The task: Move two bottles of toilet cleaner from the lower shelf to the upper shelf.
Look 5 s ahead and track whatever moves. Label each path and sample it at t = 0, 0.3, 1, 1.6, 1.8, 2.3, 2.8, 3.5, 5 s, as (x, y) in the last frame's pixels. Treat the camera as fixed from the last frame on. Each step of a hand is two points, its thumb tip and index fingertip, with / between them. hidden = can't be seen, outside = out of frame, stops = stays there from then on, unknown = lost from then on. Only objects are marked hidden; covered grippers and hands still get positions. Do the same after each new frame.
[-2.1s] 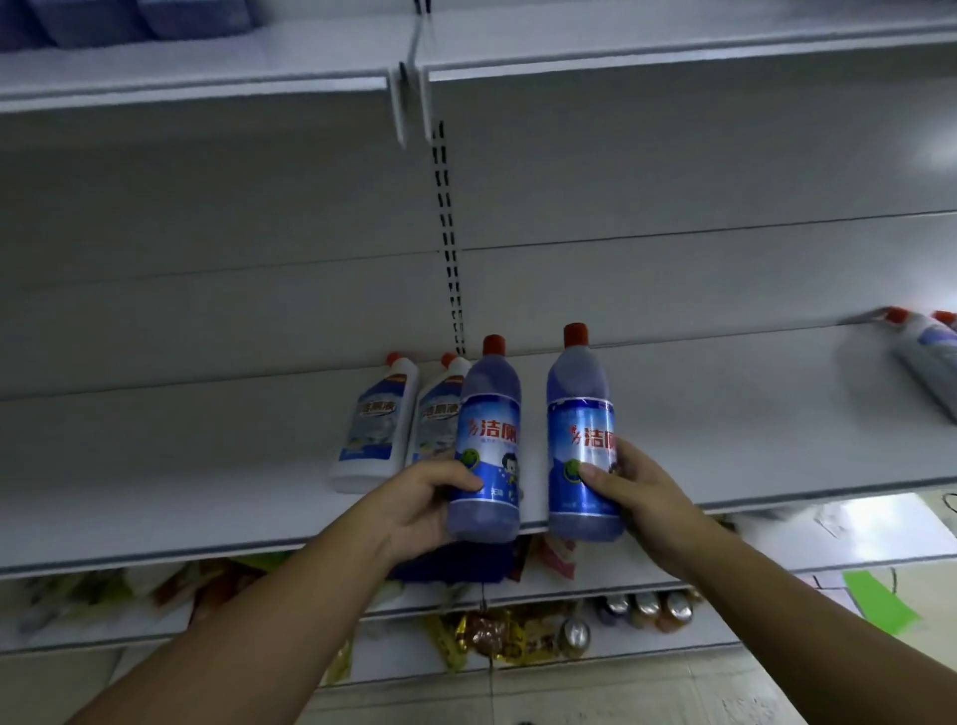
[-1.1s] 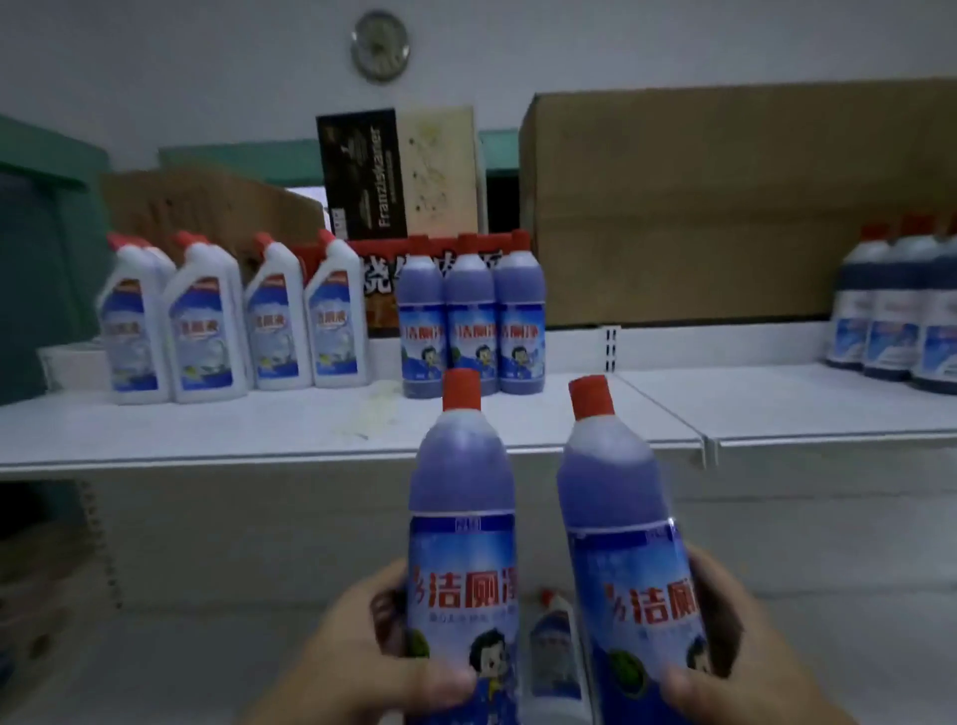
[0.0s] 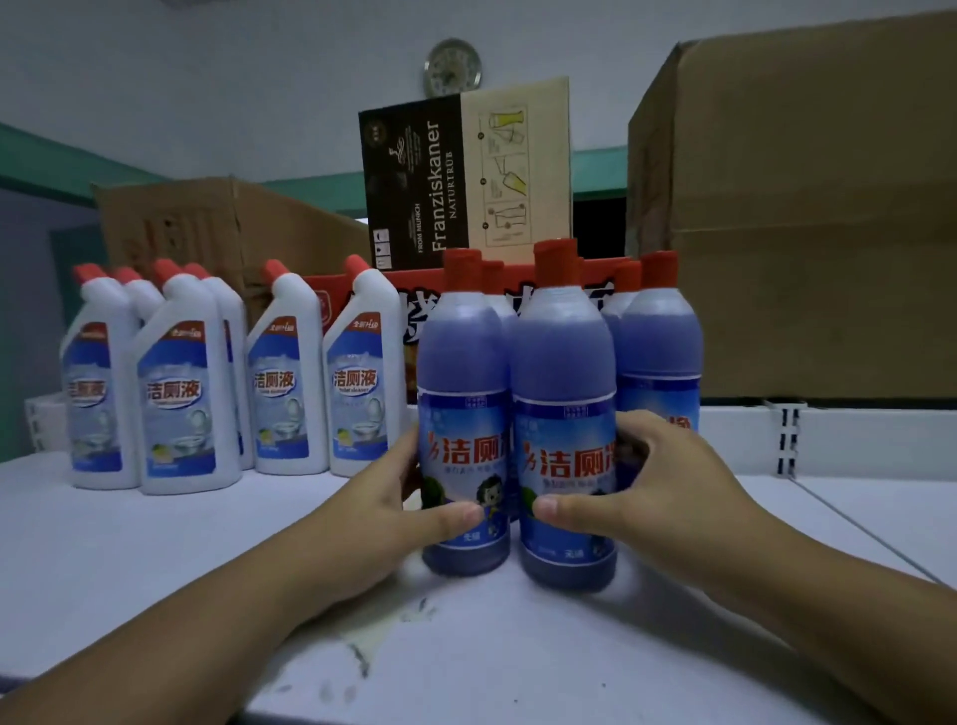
blue toilet cleaner bottle with red cap: (464, 422) (464, 418) (469, 402) stops
white angled-neck toilet cleaner bottle: outside outside outside outside outside outside hidden outside (162, 337)
white angled-neck toilet cleaner bottle: outside outside outside outside outside outside outside (81, 300) hidden
left hand: (482, 505)/(469, 418) (484, 539)/(470, 420) (383, 591)/(379, 528) outside outside outside unknown
right hand: (525, 511)/(550, 436) (543, 510)/(575, 407) (824, 651)/(800, 610) outside outside outside unknown

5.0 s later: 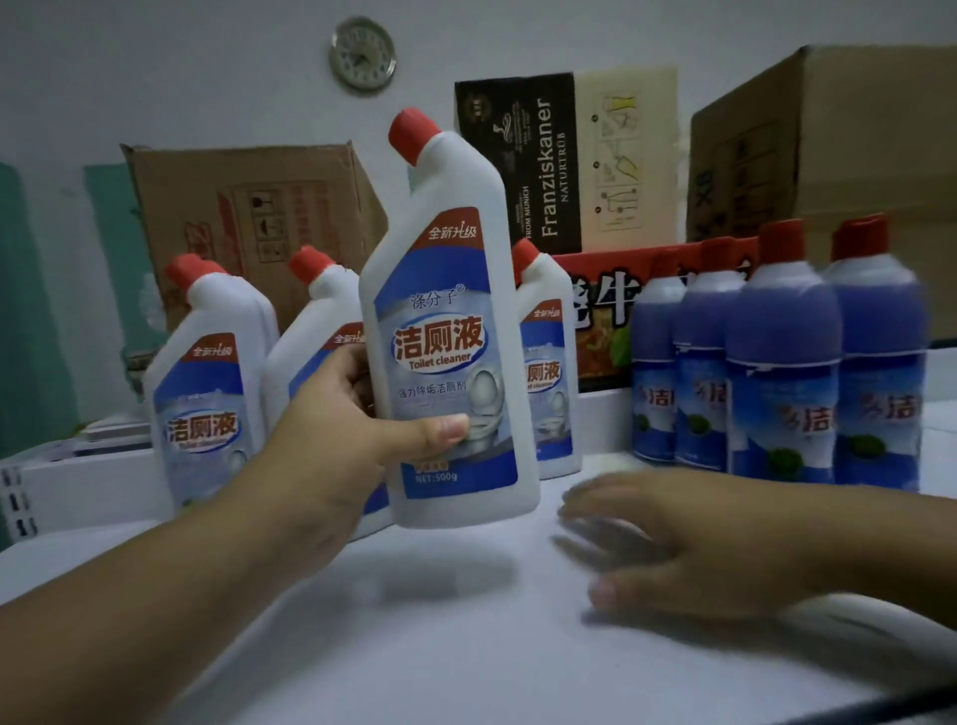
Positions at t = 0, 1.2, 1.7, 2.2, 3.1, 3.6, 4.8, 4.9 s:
white angled-neck toilet cleaner bottle: (446, 336) (573, 371) (545, 371) (558, 368) stops
left hand: (474, 422)/(439, 341) (582, 507)/(635, 450) (564, 485)/(601, 450) (642, 487)/(669, 411) unknown
right hand: (573, 584)/(536, 500) (709, 622)/(624, 580) (628, 647)/(606, 624) (721, 601)/(658, 564) unknown

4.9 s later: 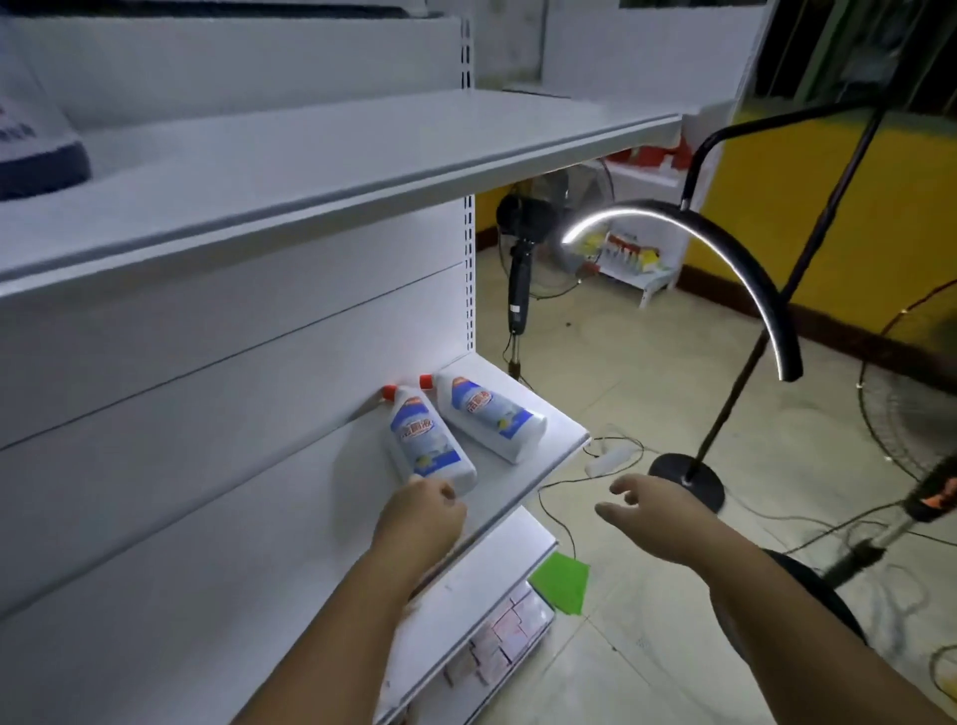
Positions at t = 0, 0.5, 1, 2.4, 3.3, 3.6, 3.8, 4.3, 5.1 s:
white angled-neck toilet cleaner bottle: (426, 439) (425, 441) (425, 495) hidden hidden hidden hidden hidden hidden
white angled-neck toilet cleaner bottle: (487, 414) (485, 412) (462, 441) hidden hidden hidden hidden hidden hidden
left hand: (453, 496)/(449, 493) (433, 433)/(387, 444) (456, 483)/(418, 495) unknown
right hand: (592, 501)/(607, 484) (513, 401)/(521, 389) (481, 454)/(478, 440) unknown

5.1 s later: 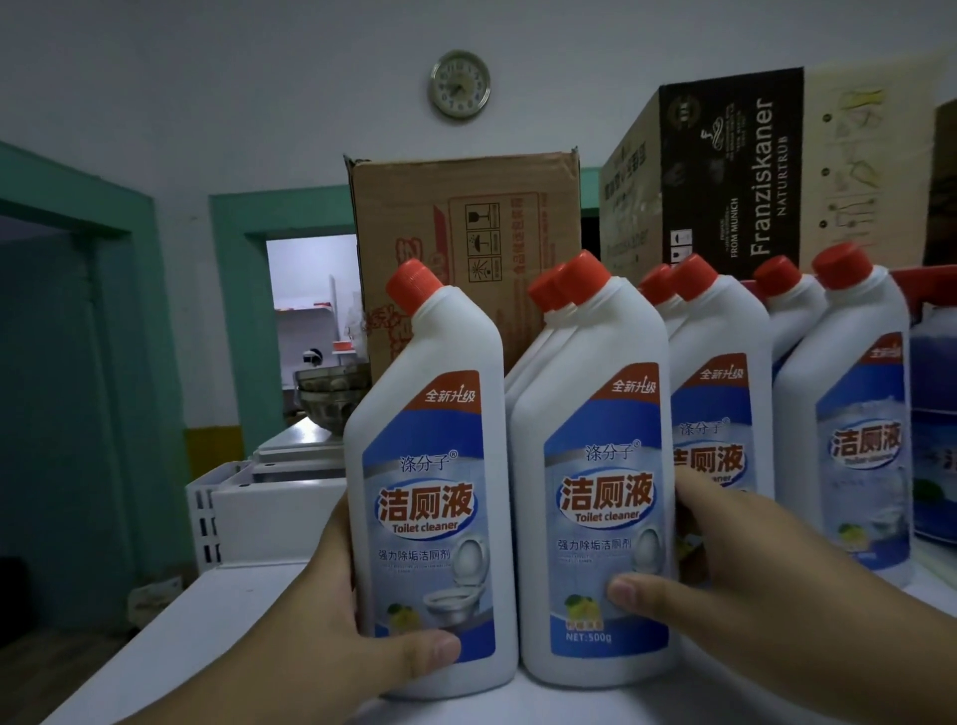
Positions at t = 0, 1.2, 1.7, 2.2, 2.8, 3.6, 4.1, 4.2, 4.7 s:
white angled-neck toilet cleaner bottle: (595, 481) (593, 483) (603, 486) (592, 473) (585, 464) (599, 477) (589, 477) stops
left hand: (464, 620)/(417, 477) (389, 494)/(400, 482) (483, 636)/(373, 397) (641, 597)/(683, 526) (601, 592)/(654, 544) (510, 608)/(347, 396) (480, 565)/(431, 471) (469, 559)/(438, 473) (491, 562)/(350, 369)
right hand: (598, 585)/(602, 498) (584, 571)/(606, 493) (720, 299)/(713, 329) (565, 294)/(542, 294) (563, 292)/(546, 292) (615, 673)/(535, 524) (603, 625)/(536, 526) (595, 630)/(535, 533) (609, 645)/(542, 533)

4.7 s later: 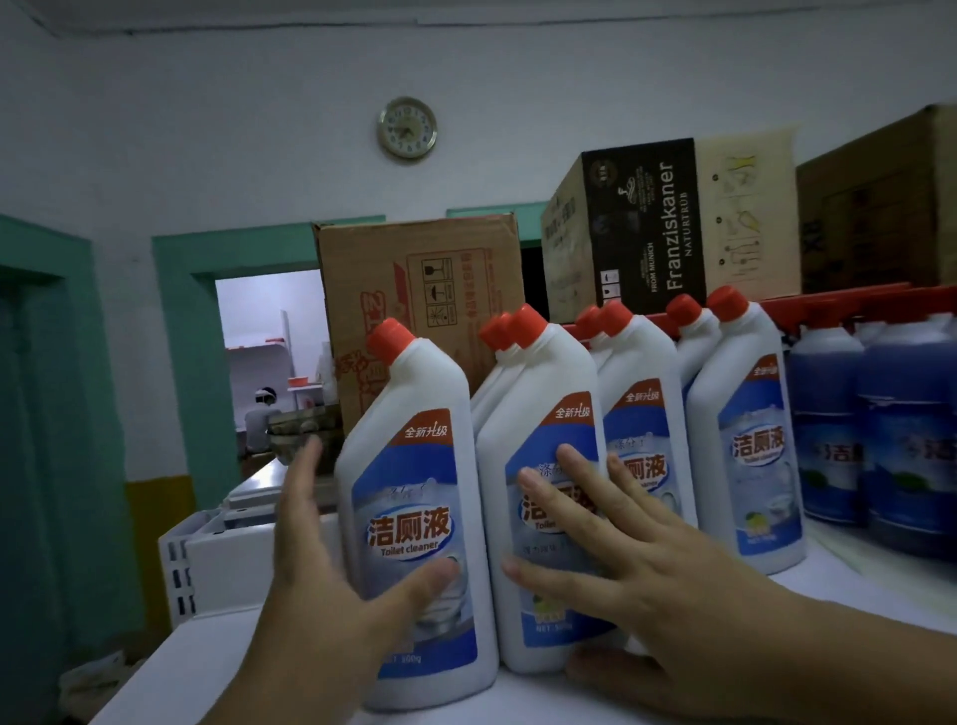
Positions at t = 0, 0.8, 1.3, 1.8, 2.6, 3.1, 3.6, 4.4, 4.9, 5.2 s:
blue toilet cleaner bottle with red cap: (912, 426) (912, 426) (912, 426) (912, 426) (912, 426) (912, 426) (939, 461) outside outside outside
white angled-neck toilet cleaner bottle: (745, 437) (724, 438) (717, 437) (720, 437) (755, 425) stops
white angled-neck toilet cleaner bottle: (643, 426) (637, 437) (639, 442) (628, 436) (632, 452) (632, 452) (632, 452) (632, 452) (632, 452) hidden
white angled-neck toilet cleaner bottle: (413, 523) (389, 519) (389, 519) (389, 519) (389, 519) (389, 519) (389, 519) (389, 519) hidden hidden
left hand: (462, 572)/(329, 414) (691, 528)/(671, 476) (678, 576)/(678, 524) (680, 532)/(670, 490) (837, 564)/(801, 515) outside/(883, 389) outside outside/(932, 379) outside/(894, 337) unknown
right hand: (567, 636)/(505, 546) (723, 510)/(723, 433) (714, 510)/(721, 460) (722, 529)/(723, 467) (796, 481)/(801, 481) outside outside outside outside outside

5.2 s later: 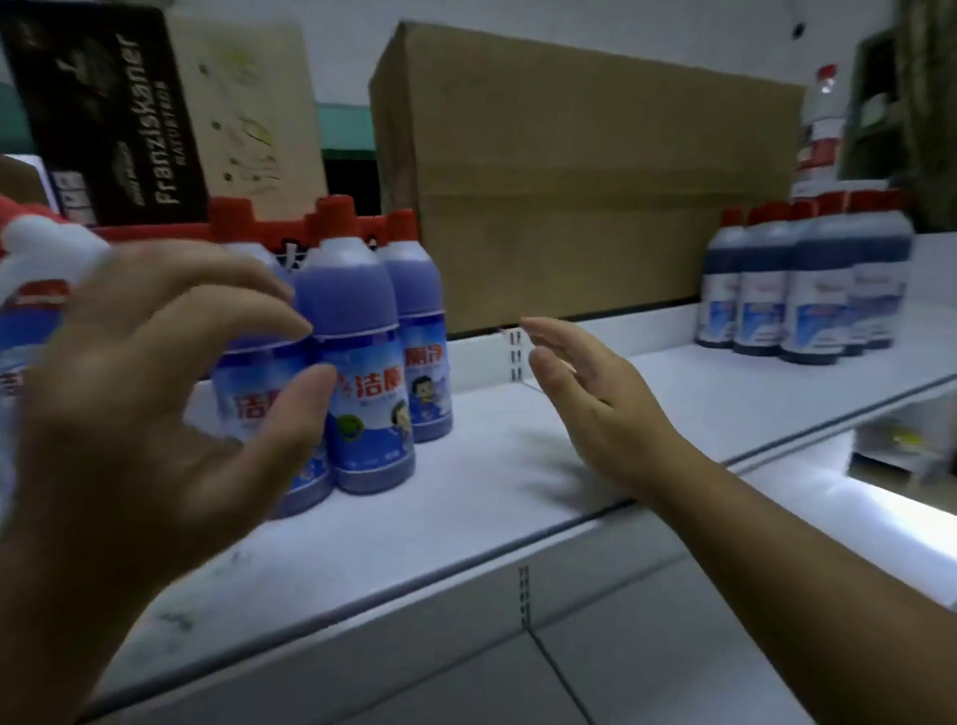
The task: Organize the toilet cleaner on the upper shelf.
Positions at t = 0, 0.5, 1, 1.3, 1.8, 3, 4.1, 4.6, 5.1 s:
right hand: (528, 339)/(515, 311) outside outside outside outside outside unknown

